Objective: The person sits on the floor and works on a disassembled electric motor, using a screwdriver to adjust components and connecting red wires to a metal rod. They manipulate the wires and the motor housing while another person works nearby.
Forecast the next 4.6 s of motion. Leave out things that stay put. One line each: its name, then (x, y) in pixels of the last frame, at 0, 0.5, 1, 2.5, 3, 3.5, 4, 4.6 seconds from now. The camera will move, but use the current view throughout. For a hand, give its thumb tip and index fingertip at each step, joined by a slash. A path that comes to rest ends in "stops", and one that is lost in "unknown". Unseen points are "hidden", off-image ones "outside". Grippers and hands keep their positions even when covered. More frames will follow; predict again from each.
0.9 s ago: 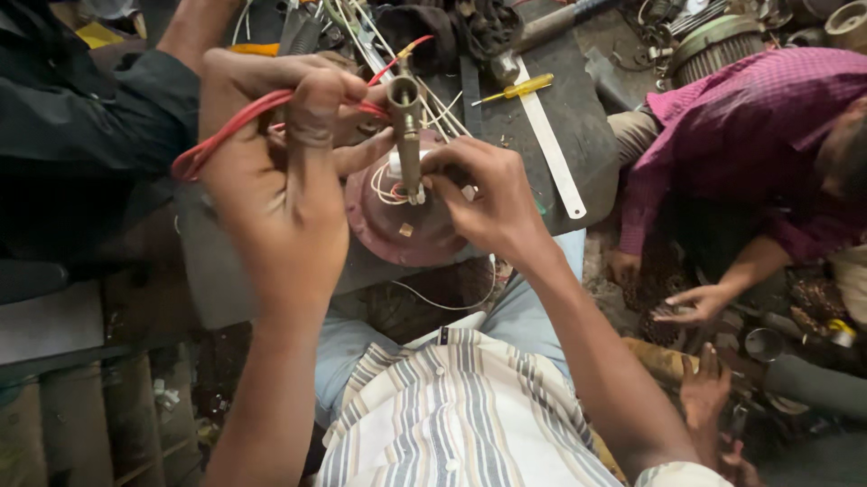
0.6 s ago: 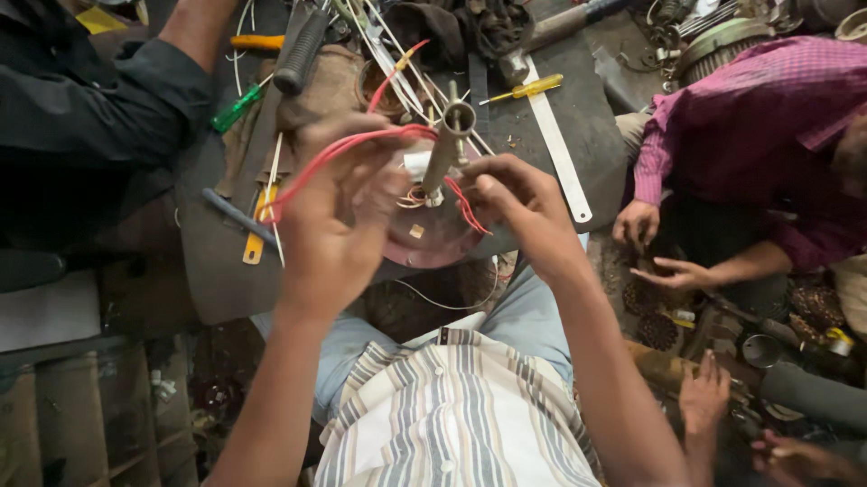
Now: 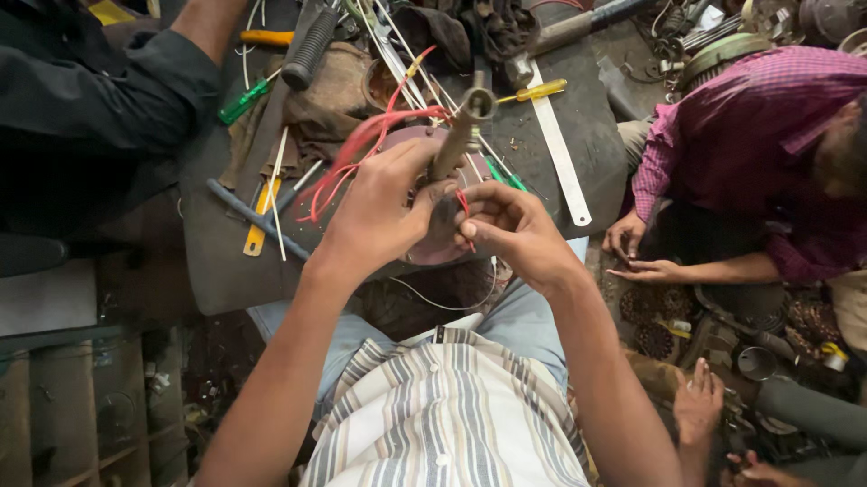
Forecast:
maroon motor housing with metal rod: (431, 195) (432, 194) (426, 190) (426, 191) (424, 192) (420, 190) (425, 189) (416, 185)
red wires: (366, 138) (347, 141) (339, 145) (342, 118) (324, 112) (344, 133) (317, 145) (349, 135)
left hand: (447, 187)/(454, 154) (432, 214)/(436, 152) (440, 207)/(425, 152) (432, 200)/(427, 145) (432, 202)/(428, 152) (440, 202)/(428, 143) (437, 169)/(422, 141) (445, 164)/(434, 138)
right hand: (466, 227)/(461, 201) (452, 187)/(461, 180) (456, 185)/(454, 181) (448, 186)/(447, 159) (450, 182)/(442, 160) (466, 210)/(472, 183) (431, 204)/(443, 175) (428, 203)/(448, 172)

